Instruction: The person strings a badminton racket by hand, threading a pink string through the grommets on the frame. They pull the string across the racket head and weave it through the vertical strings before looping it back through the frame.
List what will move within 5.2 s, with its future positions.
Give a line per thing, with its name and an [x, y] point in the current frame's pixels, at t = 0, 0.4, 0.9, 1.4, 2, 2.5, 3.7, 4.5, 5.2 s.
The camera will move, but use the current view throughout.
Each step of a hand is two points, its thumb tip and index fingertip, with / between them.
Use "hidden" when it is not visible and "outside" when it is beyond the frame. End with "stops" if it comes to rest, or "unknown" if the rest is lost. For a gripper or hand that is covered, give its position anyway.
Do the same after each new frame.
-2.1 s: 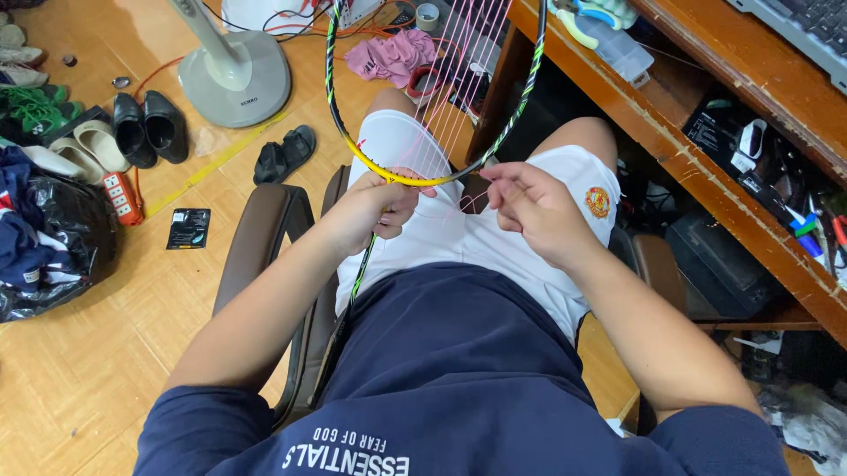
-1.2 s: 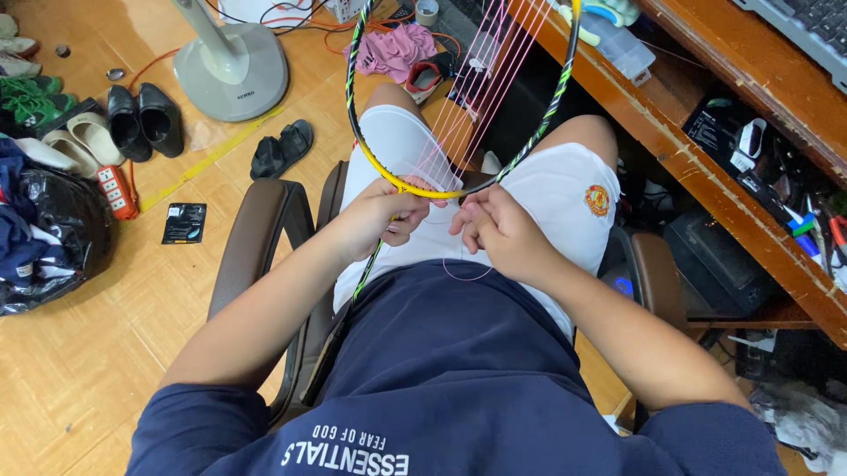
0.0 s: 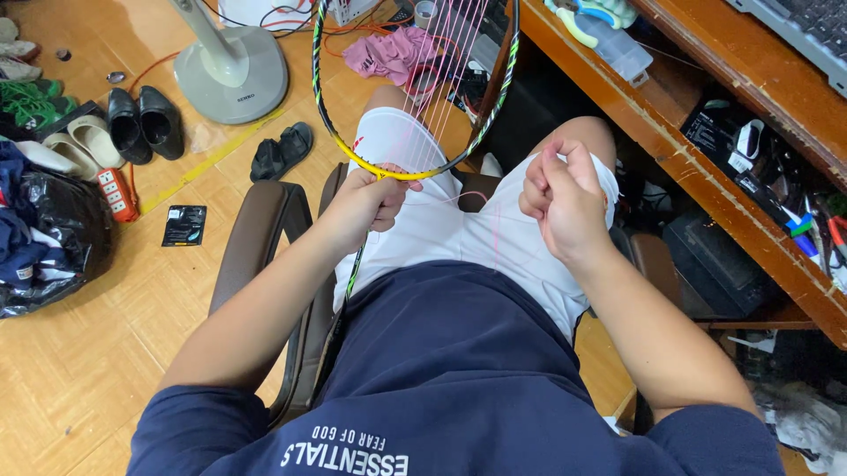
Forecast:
yellow, black and green badminton racket: [381, 173] [400, 186] [425, 180] [446, 204] [447, 216] [455, 233] stops
pink racket string: [438, 77] [476, 92] [506, 92] [550, 105] [562, 108] [589, 143] [584, 144] [602, 138] [601, 141]
left hand: [401, 188]/[415, 187] [416, 204]/[433, 203] [416, 186]/[440, 195] [434, 205]/[439, 225] [433, 210]/[441, 223] [446, 225]/[449, 242] [447, 231]/[459, 245] stops
right hand: [552, 150]/[548, 152] [495, 180]/[489, 178] [500, 173]/[490, 187] [480, 208]/[469, 192] [617, 206]/[507, 150] [582, 145]/[565, 127] [528, 169]/[523, 169] [476, 213]/[471, 217] [565, 149]/[552, 146]

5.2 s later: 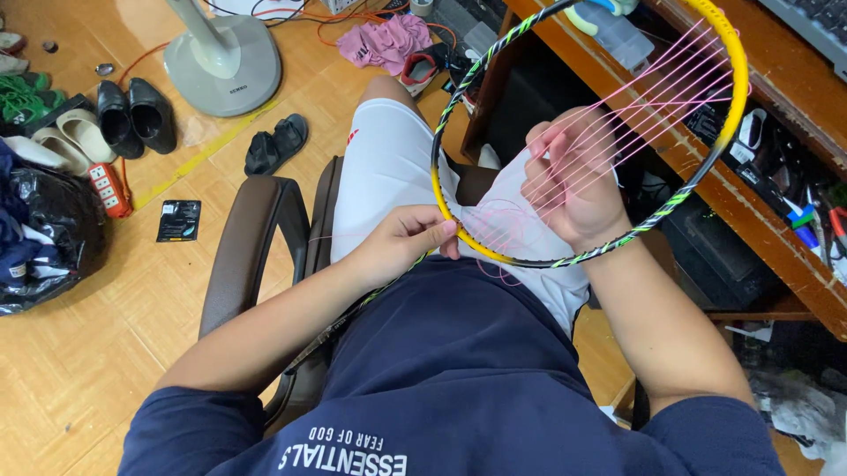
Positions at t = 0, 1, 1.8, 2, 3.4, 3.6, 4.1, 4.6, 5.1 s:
yellow, black and green badminton racket: [457, 229] [448, 210] [444, 206] [447, 211] [454, 221] [454, 222] [456, 223] [440, 200] [441, 201]
pink racket string: [602, 135] [573, 97] [560, 98] [579, 101] [590, 115] [591, 116] [596, 119] [545, 101] [538, 105]
left hand: [450, 225]/[463, 240] [438, 204]/[444, 226] [432, 196]/[438, 206] [435, 201]/[442, 209] [443, 210]/[446, 222] [442, 209]/[446, 221] [446, 213]/[453, 222] [436, 199]/[441, 199] [434, 201]/[439, 198]
right hand: [565, 143]/[552, 141] [483, 202]/[474, 195] [471, 219]/[459, 203] [478, 212]/[465, 207] [469, 209]/[468, 211] [472, 210]/[467, 217] [472, 210]/[469, 219] [467, 223]/[455, 195] [454, 219]/[451, 203]

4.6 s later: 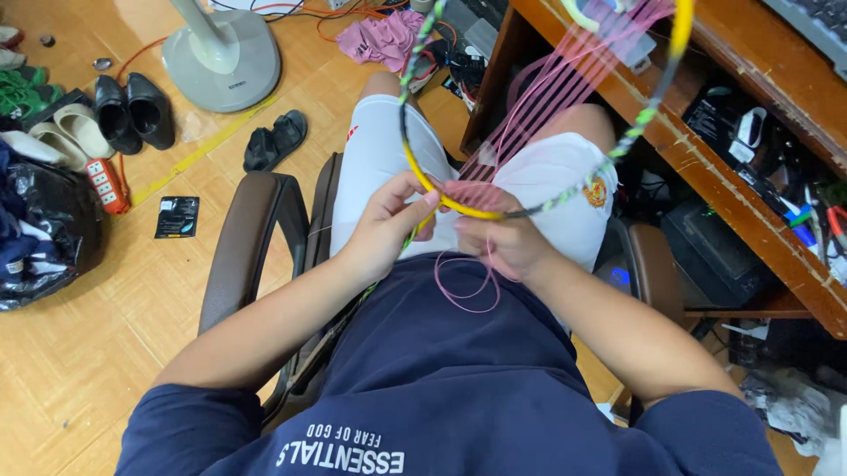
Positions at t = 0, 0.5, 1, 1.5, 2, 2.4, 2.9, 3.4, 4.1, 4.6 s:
yellow, black and green badminton racket: [438, 198] [439, 199] [438, 196] [434, 193] [406, 165] [409, 166] [415, 165] [406, 164] [430, 188] [436, 191]
pink racket string: [543, 99] [536, 103] [536, 99] [525, 93] [476, 77] [474, 77] [488, 75] [467, 75] [513, 91] [519, 94]
left hand: [433, 197]/[439, 197] [432, 199]/[437, 197] [431, 196]/[435, 196] [428, 192]/[429, 195] [402, 166]/[401, 174] [401, 164]/[406, 163] [407, 166]/[413, 161] [396, 161]/[402, 163] [422, 187]/[427, 186] [424, 192]/[431, 189]
right hand: [464, 222]/[453, 193] [452, 217]/[449, 201] [453, 216]/[443, 218] [451, 218]/[445, 221] [435, 275]/[424, 270] [434, 256]/[431, 280] [449, 253]/[434, 276] [466, 237]/[451, 252] [421, 250]/[420, 231] [430, 233]/[417, 230]

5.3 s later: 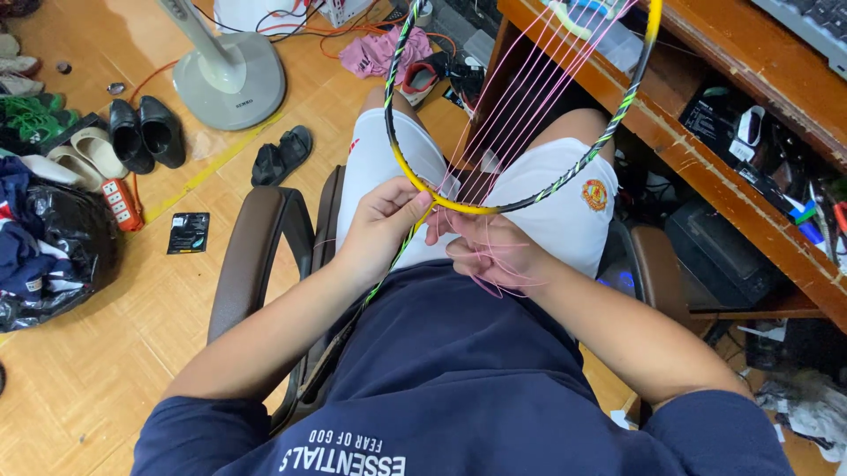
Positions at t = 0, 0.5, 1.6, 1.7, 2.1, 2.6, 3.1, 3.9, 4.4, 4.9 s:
yellow, black and green badminton racket: [433, 198] [439, 205] [418, 176] [420, 178] [423, 185] [436, 199] [446, 209] [444, 212] [432, 197] [424, 188]
pink racket string: [519, 100] [530, 108] [483, 88] [489, 89] [498, 94] [532, 96] [559, 101] [553, 105] [523, 97] [494, 92]
left hand: [425, 197]/[437, 197] [428, 203]/[441, 203] [403, 172]/[415, 172] [405, 177]/[417, 175] [409, 182]/[422, 178] [424, 196]/[434, 195] [435, 205]/[441, 208] [433, 205]/[444, 208] [421, 193]/[430, 197] [414, 186]/[419, 188]
right hand: [457, 215]/[433, 220] [450, 224]/[438, 229] [430, 277]/[426, 281] [436, 265]/[430, 267] [466, 206]/[452, 201] [468, 207]/[463, 191] [490, 193]/[487, 189] [472, 206]/[470, 210] [464, 223]/[456, 199] [450, 220]/[448, 217]

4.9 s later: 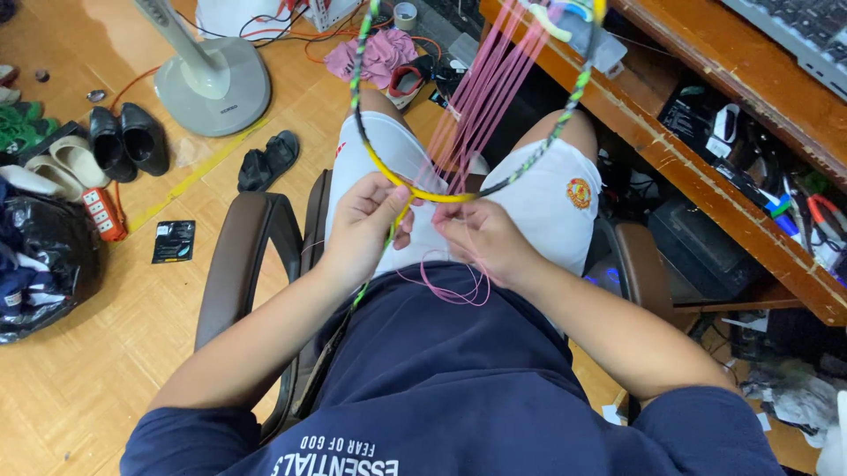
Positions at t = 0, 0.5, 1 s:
pink racket string: [479, 95] [483, 98] [501, 98]

